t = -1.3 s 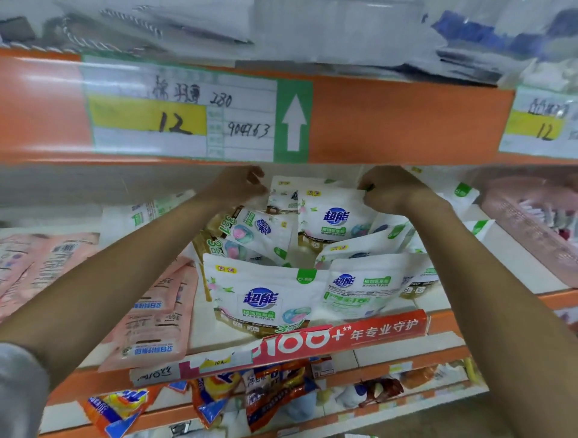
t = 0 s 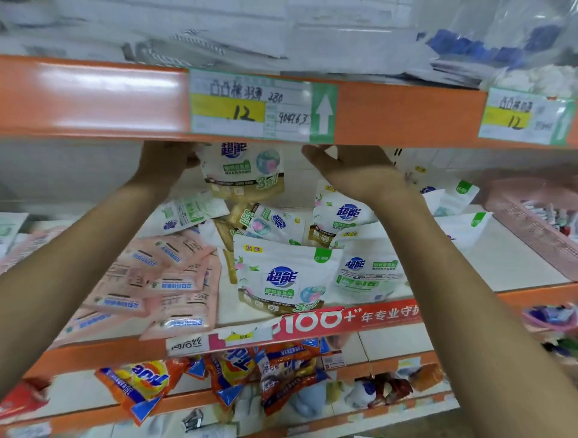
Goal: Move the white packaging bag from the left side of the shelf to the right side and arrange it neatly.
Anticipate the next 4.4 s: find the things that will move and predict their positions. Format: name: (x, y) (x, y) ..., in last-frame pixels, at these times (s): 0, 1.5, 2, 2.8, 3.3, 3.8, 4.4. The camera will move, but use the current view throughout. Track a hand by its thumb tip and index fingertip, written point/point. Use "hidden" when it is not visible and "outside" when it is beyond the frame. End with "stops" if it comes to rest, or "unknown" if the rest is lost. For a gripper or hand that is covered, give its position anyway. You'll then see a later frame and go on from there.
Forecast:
white detergent pod pouch with gold base: (242, 169) (177, 275) (198, 303) (194, 294) (165, 284) (171, 283) (191, 287)
pile of flat pink pouches: (140, 284) (140, 284) (116, 279) (81, 270) outside outside outside
left hand: (199, 135)/(201, 130) (129, 286)/(131, 274) unknown
right hand: (305, 143)/(313, 145) (188, 292)/(189, 276) (212, 317)/(208, 307) (195, 309)/(202, 301) (169, 300)/(179, 284) (174, 301)/(185, 280) (202, 304)/(212, 281)

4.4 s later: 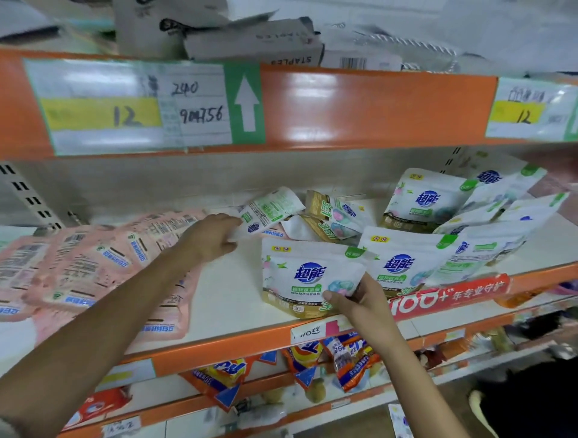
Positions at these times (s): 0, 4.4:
left hand: (233, 246)/(238, 220) (218, 230)/(213, 209)
right hand: (325, 293)/(330, 271) (322, 307)/(335, 277)

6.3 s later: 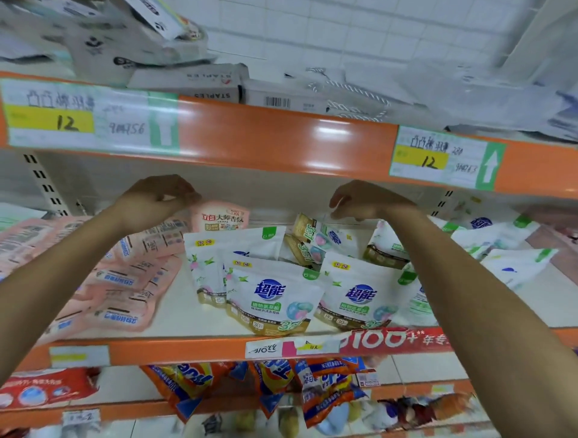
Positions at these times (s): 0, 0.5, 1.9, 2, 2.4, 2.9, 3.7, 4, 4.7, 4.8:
white detergent pod pouch with gold base: (325, 237) (327, 235) (338, 230) (334, 224) (305, 172) (190, 231) (141, 310) (163, 304) (162, 298) (160, 297)
pile of flat pink pouches: (99, 271) (99, 271) (99, 271) (99, 271) (99, 271) (99, 271) (91, 260) (89, 256) (61, 262) (47, 262)
left hand: (199, 195)/(197, 195) (206, 197)/(198, 187) (193, 202)/(186, 198) (186, 199)/(184, 195) (164, 182)/(169, 184) (169, 218)/(190, 221) unknown
right hand: (331, 215)/(329, 207) (314, 251)/(305, 213) (327, 219)/(321, 209) (327, 210)/(325, 203) (335, 174)/(333, 172) (222, 237)/(224, 248) (158, 322)/(156, 347) (167, 324)/(179, 333) (178, 309)/(181, 328) (176, 306)/(181, 326)

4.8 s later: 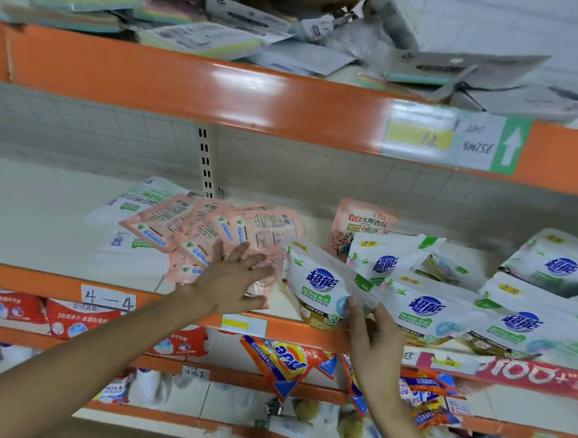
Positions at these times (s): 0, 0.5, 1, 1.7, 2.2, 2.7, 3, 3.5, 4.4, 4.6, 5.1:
white detergent pod pouch with gold base: (322, 286) (294, 276) (286, 259) (311, 209) (321, 211) stops
white detergent pod pouch with gold base: (447, 269) (447, 269) (447, 269) (447, 269) (447, 269) (447, 269) (447, 269) (447, 269) (463, 234) (501, 232) (483, 178)
pile of flat pink pouches: (217, 238) (174, 235) (183, 240) stops
left hand: (265, 300)/(272, 265) (232, 289)/(237, 256) (272, 271)/(270, 258) (292, 222)/(294, 213) (303, 232)/(305, 212) (309, 228)/(290, 209) (305, 223)/(284, 201) (305, 234)/(298, 227) (310, 237)/(303, 229) (315, 222)/(311, 213) (372, 175)/(367, 193)
right hand: (352, 299)/(350, 317) (325, 280)/(319, 287) (315, 280)/(322, 260) (313, 322)/(310, 296) (469, 235)/(458, 228) (446, 245)/(449, 251) (447, 246)/(449, 242) (442, 255)/(454, 254) (441, 221)/(456, 229) (477, 202)/(516, 226) (486, 197)/(470, 179)

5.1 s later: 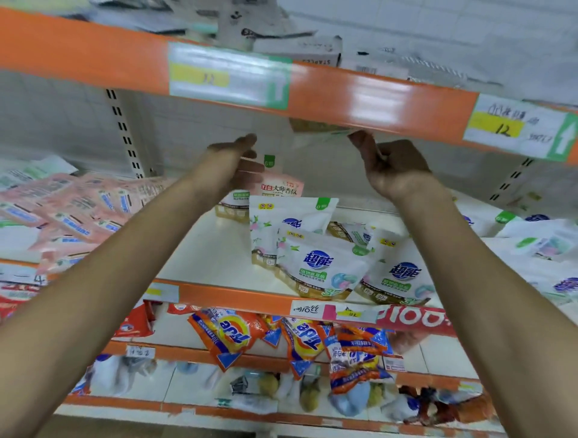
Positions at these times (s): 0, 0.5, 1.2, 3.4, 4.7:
white detergent pod pouch with gold base: (325, 129) (272, 165) (192, 196) (203, 222) (209, 220)
white detergent pod pouch with gold base: (350, 235) (350, 235) hidden (388, 222) (373, 201)
left hand: (255, 138)/(258, 157) (227, 146)/(238, 160) (178, 217)/(184, 201) (196, 245)/(191, 224) (198, 243)/(196, 228)
right hand: (360, 155)/(355, 141) (317, 164)/(309, 152) (261, 168)/(253, 156) (374, 202)/(359, 207) (306, 216)/(298, 206)

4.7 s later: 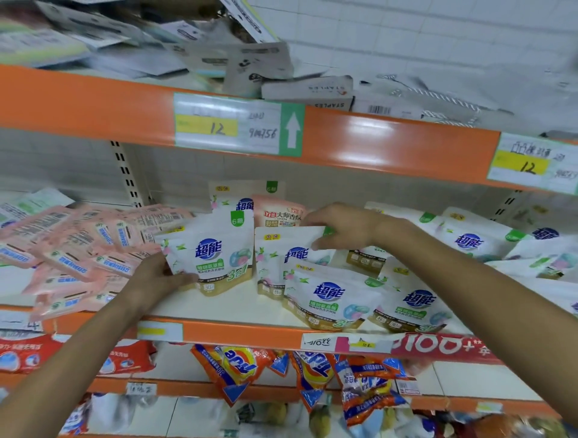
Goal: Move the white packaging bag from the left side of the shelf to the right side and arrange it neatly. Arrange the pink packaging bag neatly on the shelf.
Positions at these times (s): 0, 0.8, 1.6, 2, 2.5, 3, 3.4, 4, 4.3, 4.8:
white detergent pod pouch with gold base: (287, 256) (346, 256) (337, 254) stops
white detergent pod pouch with gold base: (212, 253) (253, 251) (261, 250) stops
pile of flat pink pouches: (90, 253) (90, 253) (90, 253) (90, 253) (59, 249) (68, 243) (83, 248) (17, 241) outside outside
left hand: (202, 278)/(199, 260) (234, 276)/(238, 254) (154, 280)/(150, 262) (67, 359)/(73, 341) (41, 303)/(54, 276) (65, 294)/(89, 262) (68, 290)/(85, 262) outside/(14, 251) outside outside/(19, 232)
right hand: (313, 245)/(304, 234) (358, 245)/(354, 240) (160, 263)/(150, 229) (138, 314)/(130, 283) (101, 280)/(128, 251) (103, 272)/(145, 247) (131, 250)/(149, 252) (45, 272)/(55, 275) (41, 268)/(43, 266) (135, 256)/(138, 226)

